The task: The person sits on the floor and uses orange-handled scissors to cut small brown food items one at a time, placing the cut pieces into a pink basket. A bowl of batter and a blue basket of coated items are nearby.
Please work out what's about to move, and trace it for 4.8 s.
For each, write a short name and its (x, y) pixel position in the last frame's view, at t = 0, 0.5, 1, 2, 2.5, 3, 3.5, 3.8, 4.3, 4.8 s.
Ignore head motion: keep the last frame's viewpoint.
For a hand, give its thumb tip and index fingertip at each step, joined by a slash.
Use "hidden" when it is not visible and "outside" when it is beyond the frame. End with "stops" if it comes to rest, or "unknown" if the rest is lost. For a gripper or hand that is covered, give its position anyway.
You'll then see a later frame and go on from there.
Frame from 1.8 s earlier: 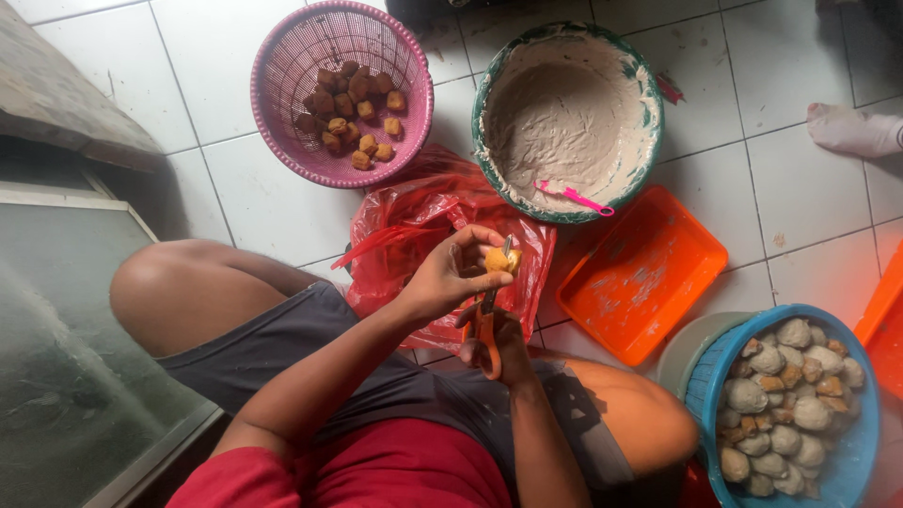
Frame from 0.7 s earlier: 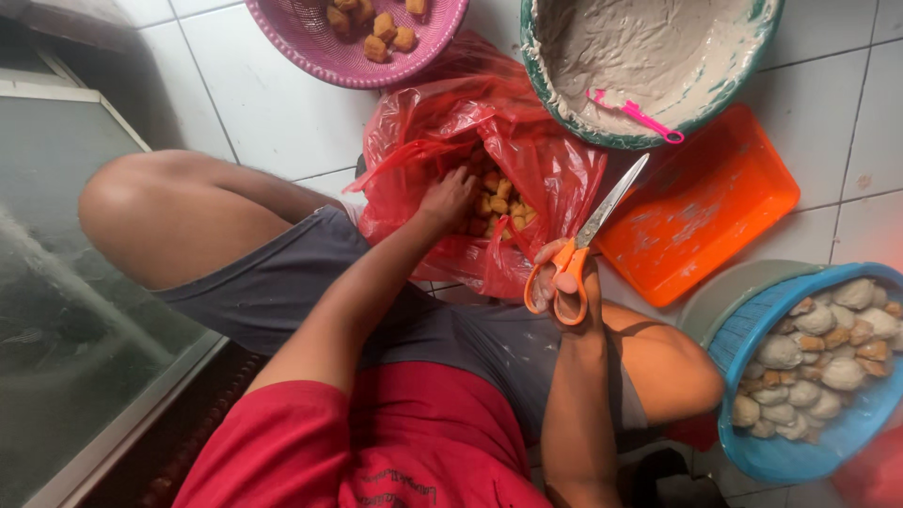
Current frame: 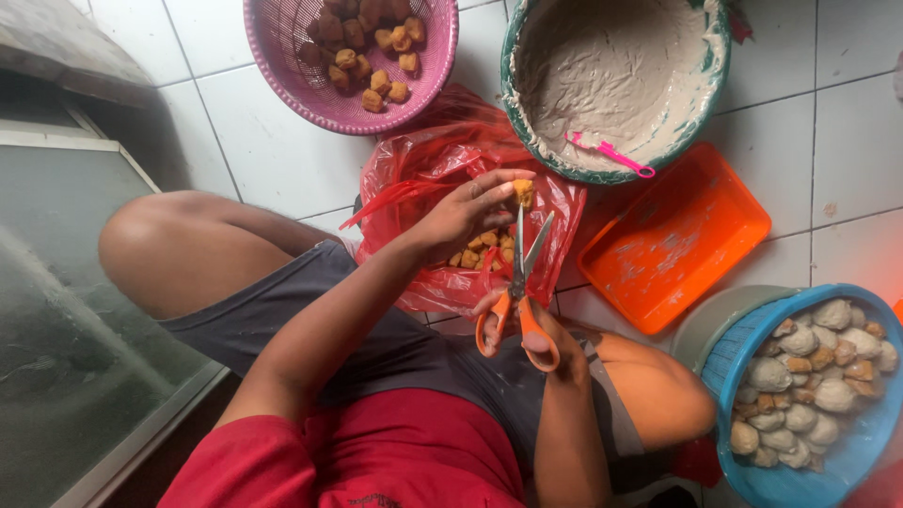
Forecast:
orange-handled scissors: (516, 291) (524, 297) (514, 287) (552, 270) (571, 270) (523, 291) (527, 293) (523, 290) (520, 264) (562, 261)
small brown fried tofu piece: (522, 192) (540, 230) (534, 231) hidden hidden hidden hidden hidden hidden hidden
small brown fried tofu piece: hidden hidden hidden hidden hidden (516, 171) (546, 232) (550, 234) (531, 203) hidden
left hand: (505, 188)/(530, 180) (533, 227)/(544, 219) (532, 242)/(539, 224) (386, 100)/(351, 61) (483, 243)/(477, 227) (502, 171)/(517, 174) (546, 237)/(552, 238) (551, 256)/(553, 243) (508, 195)/(525, 203) (434, 164)/(435, 146)
right hand: (532, 323)/(481, 310) (552, 366)/(483, 317) (493, 319)/(488, 306) (551, 305)/(522, 290) (570, 314)/(539, 293) (556, 346)/(482, 317) (534, 344)/(500, 315) (523, 306)/(501, 292) (529, 294)/(494, 291) (554, 294)/(527, 278)

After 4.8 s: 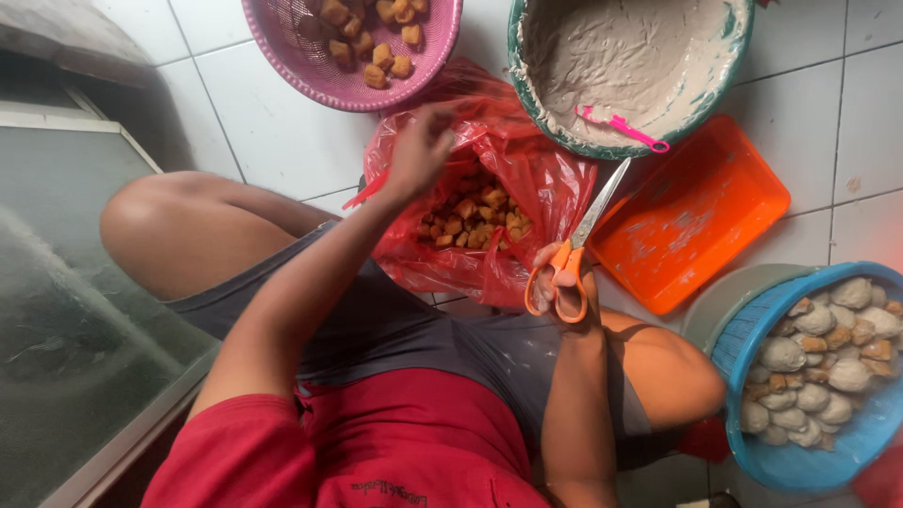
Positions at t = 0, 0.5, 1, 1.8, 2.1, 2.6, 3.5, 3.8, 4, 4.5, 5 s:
orange-handled scissors: (576, 244) (564, 257) (539, 276) (534, 253) (539, 248) (553, 241) (554, 256) (537, 275) (538, 279) (537, 281) (531, 267)
small brown fried tofu piece: hidden hidden (554, 163) (558, 206) (508, 166) hidden hidden hidden hidden hidden hidden
small brown fried tofu piece: hidden hidden hidden hidden hidden hidden hidden (522, 170) (538, 174) (557, 216) (555, 213)
small brown fried tofu piece: hidden hidden hidden hidden hidden hidden hidden hidden (511, 178) (527, 217) (467, 143)
left hand: (446, 138)/(447, 119) (475, 202)/(478, 188) (539, 155)/(551, 134) (558, 217)/(560, 195) (501, 168)/(506, 160) (443, 96)/(452, 96) (482, 220)/(471, 206) (514, 178)/(520, 181) (531, 183)/(538, 186) (555, 227)/(554, 229) (554, 233)/(548, 221)
right hand: (566, 279)/(539, 260) (555, 286)/(528, 273) (565, 338)/(492, 296) (526, 255)/(508, 259) (539, 256)/(511, 264) (536, 263)/(520, 262) (533, 280)/(518, 271) (557, 325)/(495, 295) (562, 333)/(489, 300) (546, 327)/(494, 299) (519, 285)/(503, 281)

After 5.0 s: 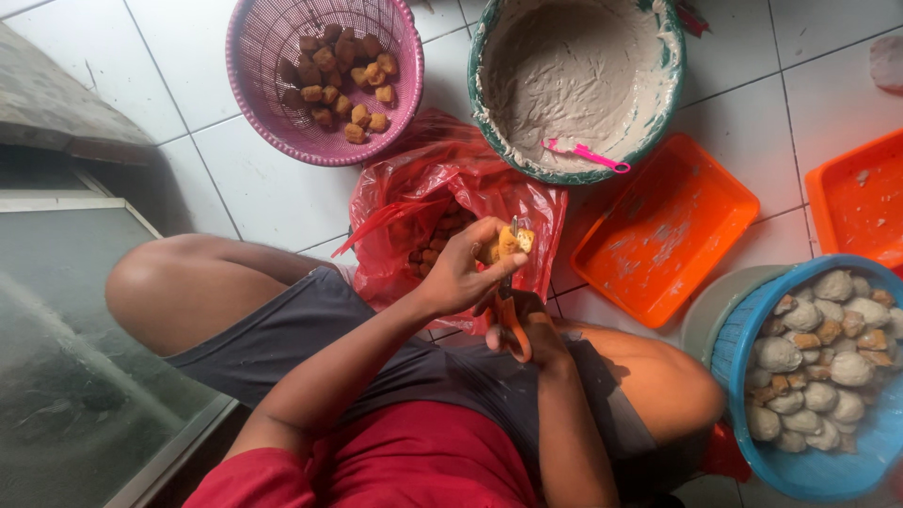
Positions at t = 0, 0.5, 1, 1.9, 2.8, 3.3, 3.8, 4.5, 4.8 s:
orange-handled scissors: (505, 296) (505, 279) (502, 304) (493, 285) (504, 279) (511, 280) (520, 286) (549, 257) (579, 256)
small brown fried tofu piece: (515, 243) (348, 101) hidden hidden hidden hidden hidden hidden hidden
small brown fried tofu piece: (427, 190) (379, 141) (486, 196) (495, 240) hidden hidden hidden hidden hidden
left hand: (516, 261)/(510, 251) (358, 122)/(384, 107) (482, 204)/(487, 167) (496, 250)/(504, 229) (460, 250)/(461, 244) (452, 268)/(459, 249) (444, 256)/(450, 237) (508, 233)/(518, 211) (509, 231)/(518, 233)
right hand: (495, 315)/(482, 313) (496, 307)/(482, 305) (534, 367)/(465, 330) (480, 306)/(472, 304) (491, 313)/(481, 308) (501, 315)/(485, 308) (508, 312)/(495, 310) (512, 267)/(507, 265) (535, 268)/(531, 258)

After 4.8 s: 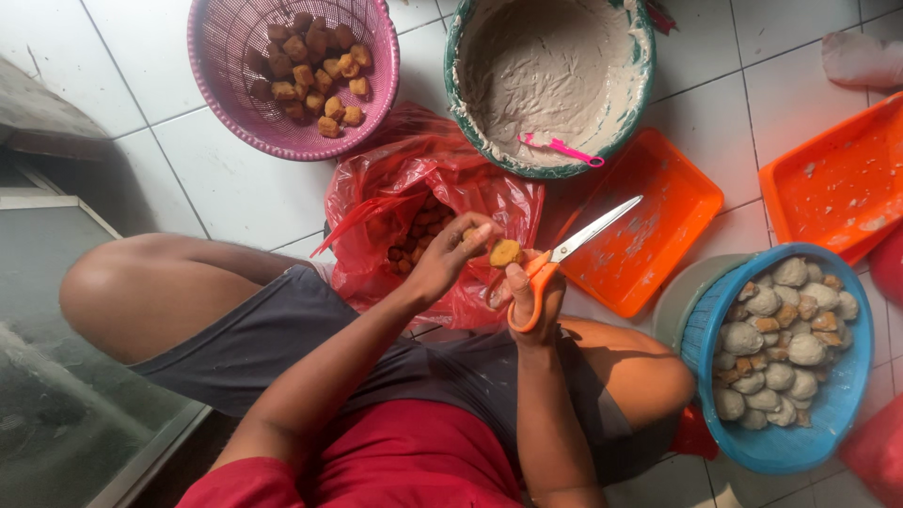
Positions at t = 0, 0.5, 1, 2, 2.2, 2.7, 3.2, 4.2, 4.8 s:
orange-handled scissors: (556, 257) (482, 305) (493, 289) (471, 281) (462, 295) (473, 296) (473, 286) (525, 262) (526, 265)
small brown fried tofu piece: (505, 253) (477, 187) (506, 245) hidden hidden hidden hidden hidden hidden
small brown fried tofu piece: (470, 234) (445, 200) (473, 246) (400, 149) (449, 182) (473, 226) (474, 230) hidden hidden
left hand: (487, 233)/(496, 235) (456, 187)/(476, 193) (498, 244)/(504, 242) (381, 138)/(396, 135) (435, 181)/(456, 182) (472, 229)/(472, 225) (481, 246)/(482, 228) (444, 240)/(448, 223) (454, 253)/(444, 226)
right hand: (514, 269)/(510, 260) (505, 340)/(451, 334) (473, 311)/(466, 301) (478, 327)/(442, 311) (500, 360)/(424, 327) (480, 358)/(438, 318) (461, 304)/(451, 300) (514, 283)/(498, 284) (523, 295)/(499, 292)

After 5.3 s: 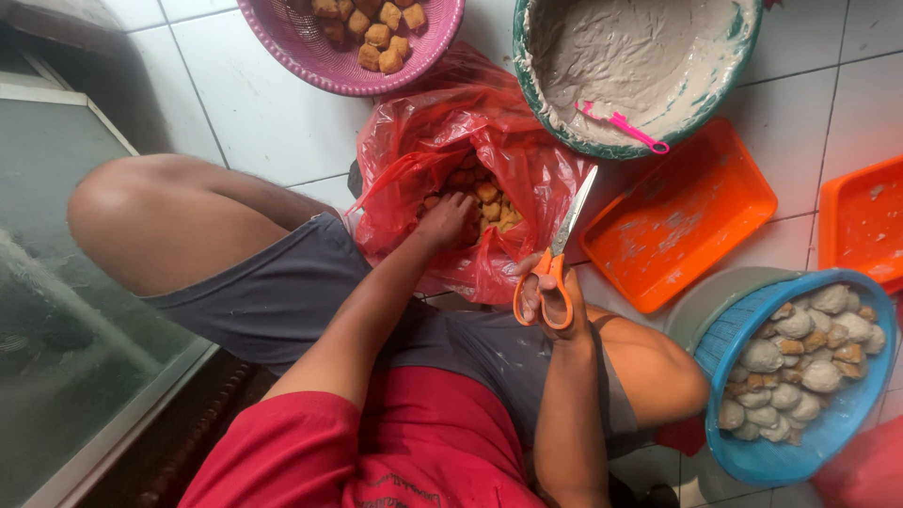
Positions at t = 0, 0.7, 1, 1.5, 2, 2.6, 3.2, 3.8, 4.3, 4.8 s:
orange-handled scissors: (556, 250) (515, 291) (513, 300) (517, 293) (503, 287) (513, 275) (555, 268) (536, 280) (526, 295) (519, 289)
small brown fried tofu piece: hidden (501, 181) (503, 179) (516, 213) (514, 236) (508, 226) hidden hidden hidden hidden
small brown fried tofu piece: hidden hidden hidden hidden hidden hidden hidden (488, 200) (525, 185) (538, 242)
left hand: (471, 228)/(472, 203) (500, 193)/(513, 159) (506, 191)/(519, 145) (507, 214)/(522, 196) (515, 241)/(517, 235) (498, 225)/(515, 206) (459, 158)/(456, 133) (486, 205)/(497, 192) (508, 180)/(528, 151) (531, 238)/(542, 194)
right hand: (551, 283)/(521, 273) (541, 349)/(475, 313) (552, 362)/(474, 324) (549, 359)/(474, 316) (479, 335)/(473, 309) (508, 289)/(482, 299) (550, 302)/(521, 287) (544, 330)/(497, 301) (549, 354)/(484, 318) (494, 338)/(483, 315)

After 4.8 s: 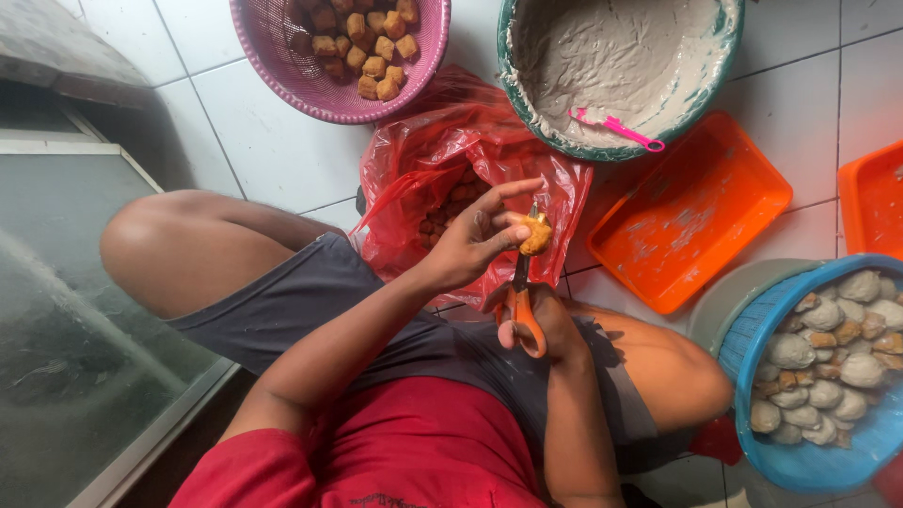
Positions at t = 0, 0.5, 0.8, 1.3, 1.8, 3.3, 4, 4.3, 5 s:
orange-handled scissors: (519, 282) (516, 268) (512, 260) (564, 256) (544, 268) (520, 277) (588, 256) (593, 265) (524, 291)
small brown fried tofu piece: (532, 233) (516, 216) (448, 156) hidden hidden hidden hidden hidden hidden
left hand: (523, 229)/(534, 185) (508, 216)/(515, 201) (445, 150)/(449, 144) (478, 232)/(474, 216) (482, 224)/(489, 214) (527, 233)/(535, 216) (405, 139)/(397, 97) (465, 247)/(471, 233) (499, 183)/(512, 178)
right hand: (496, 331)/(486, 309) (506, 305)/(485, 287) (500, 278)/(485, 282) (550, 288)/(530, 278) (532, 303)/(513, 288) (495, 315)/(489, 295) (591, 301)/(553, 281) (591, 307)/(557, 288) (553, 351)/(487, 319)

